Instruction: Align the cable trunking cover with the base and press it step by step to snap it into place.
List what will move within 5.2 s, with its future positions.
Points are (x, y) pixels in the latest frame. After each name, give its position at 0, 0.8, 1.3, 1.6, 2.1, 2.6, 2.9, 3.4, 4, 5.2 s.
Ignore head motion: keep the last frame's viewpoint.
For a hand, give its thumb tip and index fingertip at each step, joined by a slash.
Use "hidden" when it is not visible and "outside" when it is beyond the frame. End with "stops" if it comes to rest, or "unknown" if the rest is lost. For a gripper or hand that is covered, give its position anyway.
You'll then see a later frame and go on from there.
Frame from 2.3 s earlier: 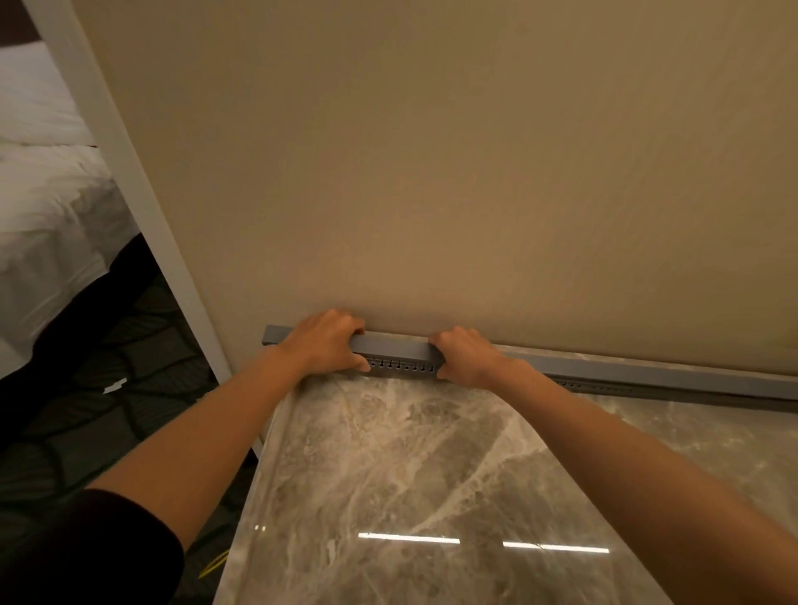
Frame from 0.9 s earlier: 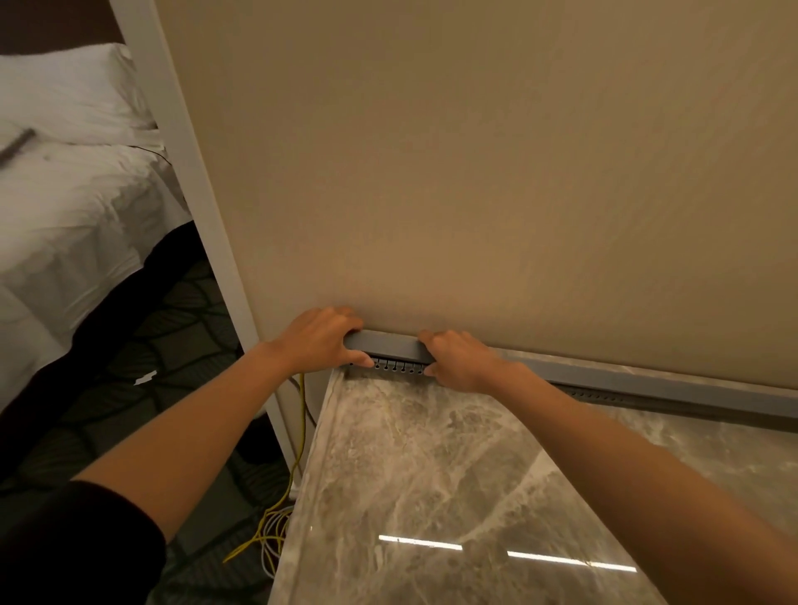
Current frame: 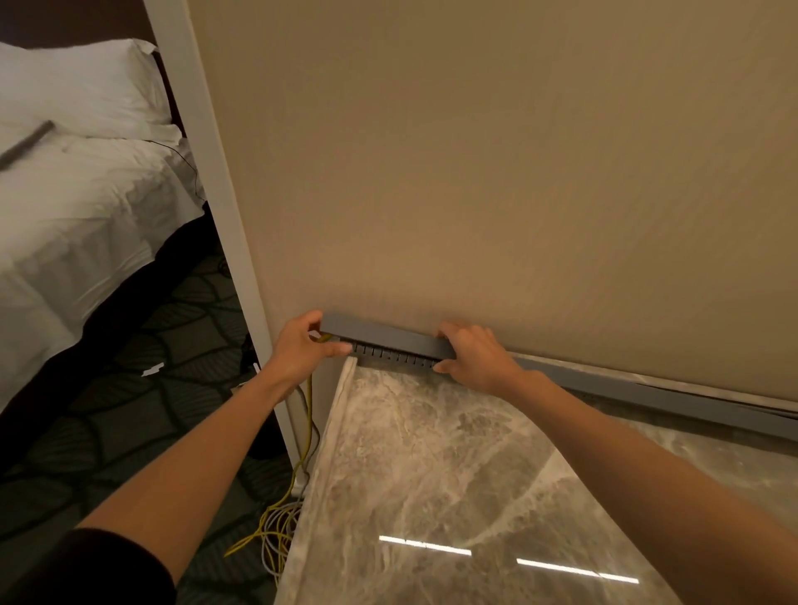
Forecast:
gray trunking cover: (567, 378) (580, 374) (569, 374) (565, 377) (563, 377) (544, 374) (549, 373) (554, 378) (563, 381) (580, 381)
gray slotted trunking base: (405, 359) (422, 362) (420, 362) (571, 396) (422, 364) (550, 391) (561, 392) (383, 351) (381, 352) (452, 367)
yellow cable: (309, 412) (315, 395) (369, 331) (362, 342) (317, 402) (309, 398) (304, 396) (302, 392) (301, 387) (300, 416)
light gray cable: (279, 530) (397, 340) (395, 344) (394, 349) (392, 348) (359, 342) (307, 419) (306, 416) (295, 413) (306, 427)
left hand: (349, 347)/(342, 328) (359, 328)/(352, 336) (353, 331)/(344, 337) (344, 335)/(344, 334) (350, 344)/(348, 338) (351, 350)/(346, 331) (344, 347)/(350, 326) (345, 342)/(344, 321) (341, 344)/(343, 324) (351, 343)/(347, 322)
right hand: (434, 360)/(437, 335) (436, 349)/(443, 343) (430, 357)/(448, 351) (430, 358)/(459, 353) (437, 350)/(445, 344) (370, 339)/(376, 329) (384, 344)/(388, 332) (399, 349)/(400, 331) (400, 350)/(401, 339) (404, 345)/(405, 335)

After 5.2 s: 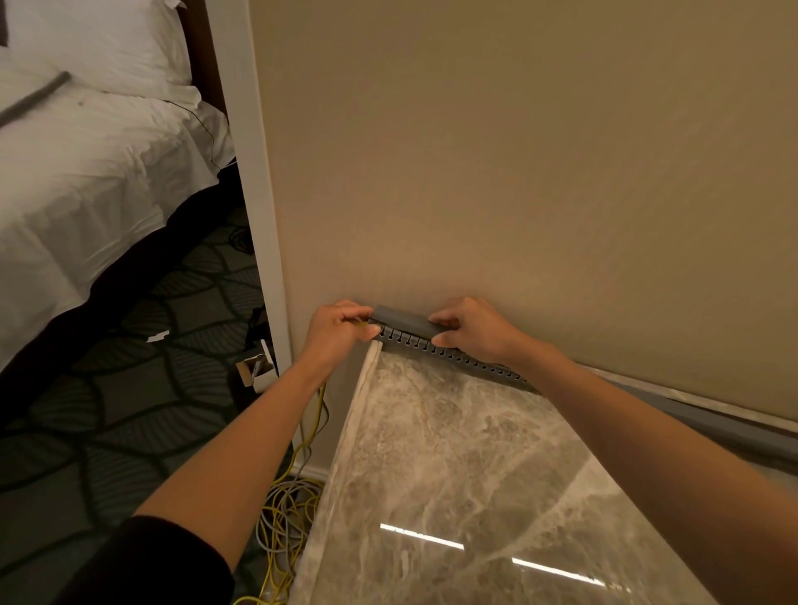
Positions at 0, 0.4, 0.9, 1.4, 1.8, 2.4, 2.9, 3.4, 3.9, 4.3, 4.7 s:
gray trunking cover: (623, 394) (646, 401) (591, 385) (598, 386) (617, 392) (601, 389) (595, 387) (588, 388) (583, 383) (580, 381) (598, 386)
gray slotted trunking base: (480, 365) (435, 351) (391, 334) (413, 341) (405, 339) (402, 342) (398, 341) (398, 342) (594, 404) (613, 412) (590, 403)
yellow cable: (322, 405) (320, 401) (326, 390) (328, 396) (330, 386) (328, 380) stops
light gray cable: (327, 418) (325, 419) (329, 415) (334, 408) (334, 408) (324, 399) (320, 394) outside stops
left hand: (374, 330)/(371, 307) (372, 332)/(370, 308) (377, 325)/(383, 307) (387, 325)/(391, 312) (384, 331)/(380, 308) (372, 331)/(377, 312) (375, 330)/(383, 314) (386, 308)/(385, 319) (390, 307)/(378, 320) (380, 311)/(379, 313) (381, 306)/(383, 323)
right hand: (431, 337)/(431, 327) (432, 337)/(437, 335) (402, 328)/(415, 318) (407, 325)/(412, 322) (414, 334)/(434, 339) (415, 337)/(428, 334) (417, 341)/(429, 333) (418, 338)/(432, 327) (415, 335)/(426, 325) (412, 338)/(419, 329) (415, 342)/(420, 322)

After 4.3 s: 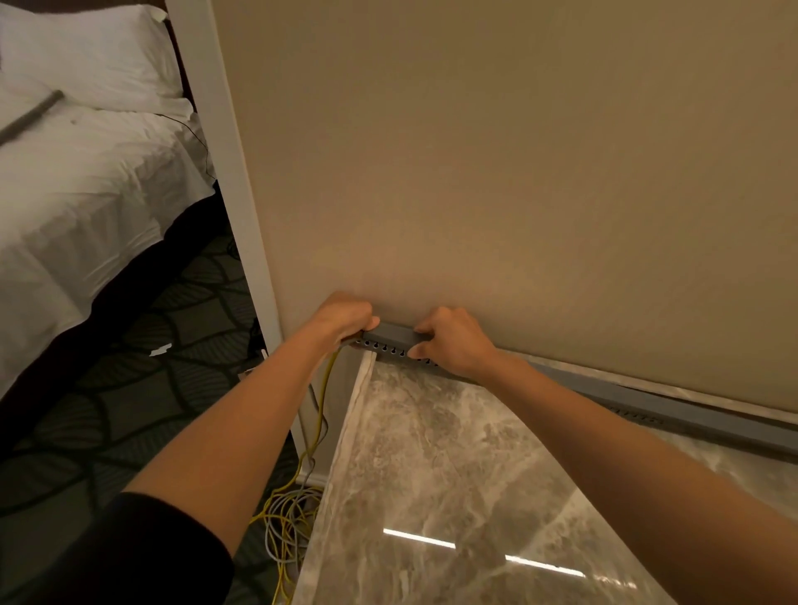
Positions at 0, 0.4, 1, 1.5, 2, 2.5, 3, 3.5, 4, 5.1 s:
gray trunking cover: (580, 385) (599, 390) (633, 401) (650, 402) (666, 408) (742, 428) (763, 427) (743, 419) (757, 420) outside
gray slotted trunking base: (617, 413) (593, 404) (625, 414) (625, 414) (625, 414) (701, 435) (713, 430) (695, 423) (708, 424) outside
left hand: (374, 321)/(372, 323) (374, 316)/(376, 333) (438, 359)/(435, 323) (411, 388)/(421, 349) (583, 390)/(606, 354) (730, 428)/(710, 412) (712, 453)/(725, 431) (691, 460)/(710, 418) (743, 421)/(740, 384) outside
right hand: (407, 348)/(414, 337) (410, 351)/(415, 330) (465, 367)/(471, 346) (523, 386)/(519, 346) (684, 445)/(690, 413) outside/(797, 416) outside outside outside outside

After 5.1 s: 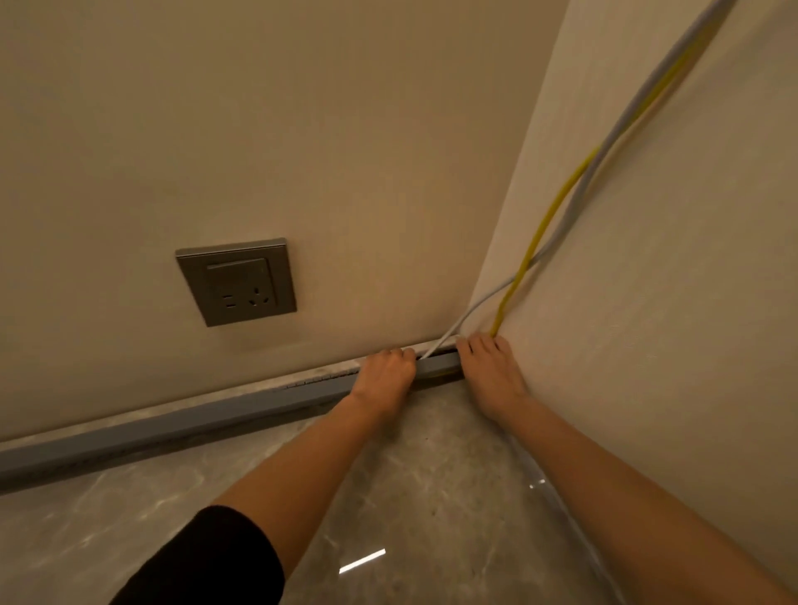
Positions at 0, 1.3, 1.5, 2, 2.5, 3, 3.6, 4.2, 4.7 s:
gray trunking cover: (243, 408) (261, 411) (259, 413) (248, 392) (251, 395) (248, 397) (245, 395) (244, 396) (254, 394)
gray slotted trunking base: (243, 428) (260, 428) (258, 430) (248, 409) (247, 411) (242, 413) (422, 376) stops
yellow cable: (549, 218) (549, 218) (549, 218) (593, 210) (563, 203) (557, 208) (561, 221) (543, 221) (552, 227)
light gray cable: (567, 218) (571, 229) (588, 233) (618, 213) (598, 206) (581, 208) (577, 221) (562, 227) (570, 227)
left hand: (398, 369)/(406, 349) (407, 381)/(403, 360) (401, 379)/(404, 358) (389, 367)/(378, 345) (398, 368)/(378, 345) (411, 371)/(407, 343) (406, 368)/(390, 364) (409, 363)/(391, 371) (408, 367)/(388, 365)
right hand: (471, 358)/(457, 330) (438, 359)/(440, 336) (450, 332)/(449, 339) (455, 325)/(452, 323) (466, 331)/(454, 337) (462, 333)/(459, 336) (472, 392)/(471, 363) (466, 355)/(471, 357) (471, 359)/(470, 354)

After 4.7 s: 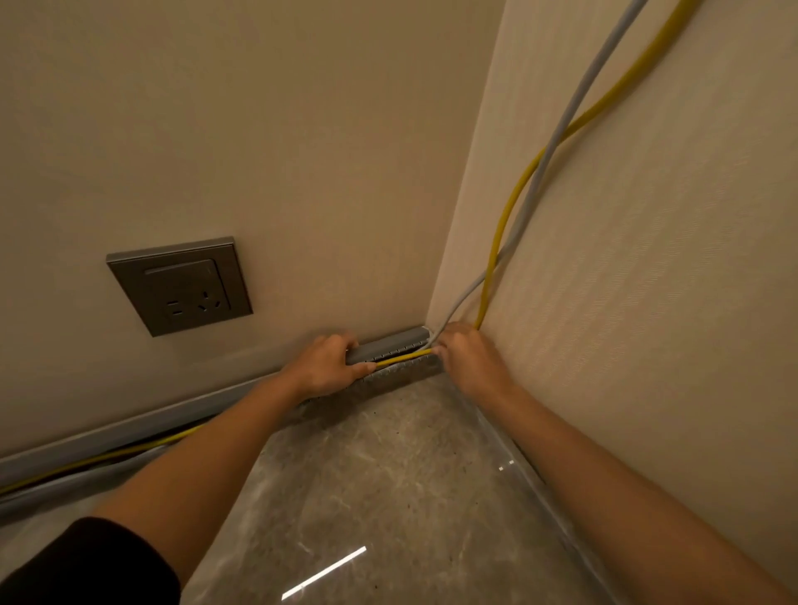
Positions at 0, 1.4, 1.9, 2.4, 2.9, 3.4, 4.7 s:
gray trunking cover: (212, 404) (204, 412) (215, 413) (212, 413) (219, 416) (190, 414) (189, 425)
gray slotted trunking base: (389, 369) (134, 461) (215, 431) (207, 433) (213, 437) (190, 434) (190, 444)
yellow cable: (506, 215) (477, 206) stops
light gray cable: (524, 215) (498, 206) stops
left hand: (375, 363)/(355, 362) (370, 372)/(360, 348) (340, 395)/(352, 350) (389, 352)/(372, 355) (392, 355)/(376, 356) (330, 420)/(318, 383) (340, 375)/(343, 343)
right hand: (437, 350)/(436, 345) (428, 331)/(426, 332) (412, 342)/(415, 341) (414, 344)/(408, 341) (421, 344)/(416, 340) (417, 331)/(419, 331) (421, 335)/(433, 344)

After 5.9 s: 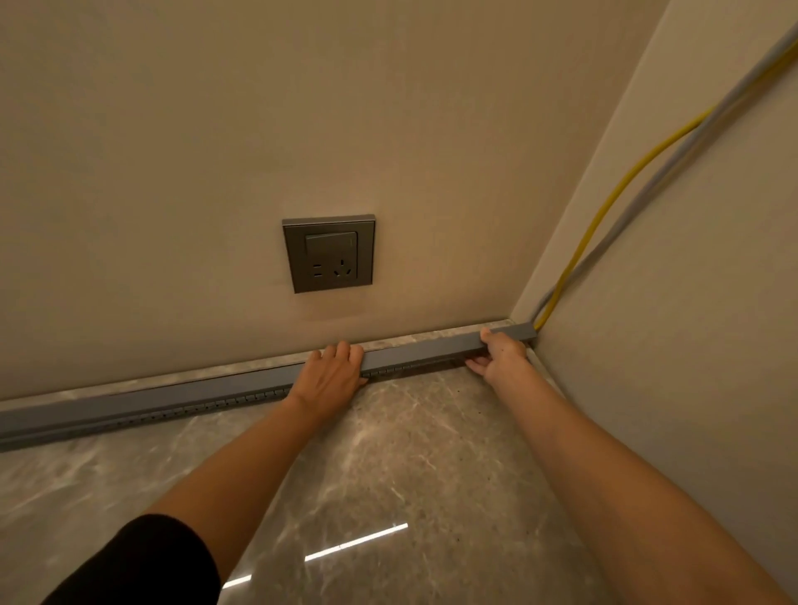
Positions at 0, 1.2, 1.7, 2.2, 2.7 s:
gray trunking cover: (268, 379) (249, 383) (259, 383) (250, 379) (240, 380)
gray slotted trunking base: (262, 397) (250, 400) (259, 372) (243, 398) (241, 398)
left hand: (368, 368)/(355, 347) (340, 377)/(342, 347) (326, 370)/(318, 378) (348, 364)/(350, 335) (360, 366)/(350, 326)
right hand: (476, 335)/(489, 341) (460, 344)/(472, 347) (453, 344)/(463, 344) (453, 342)/(456, 344) (438, 344)/(441, 354)

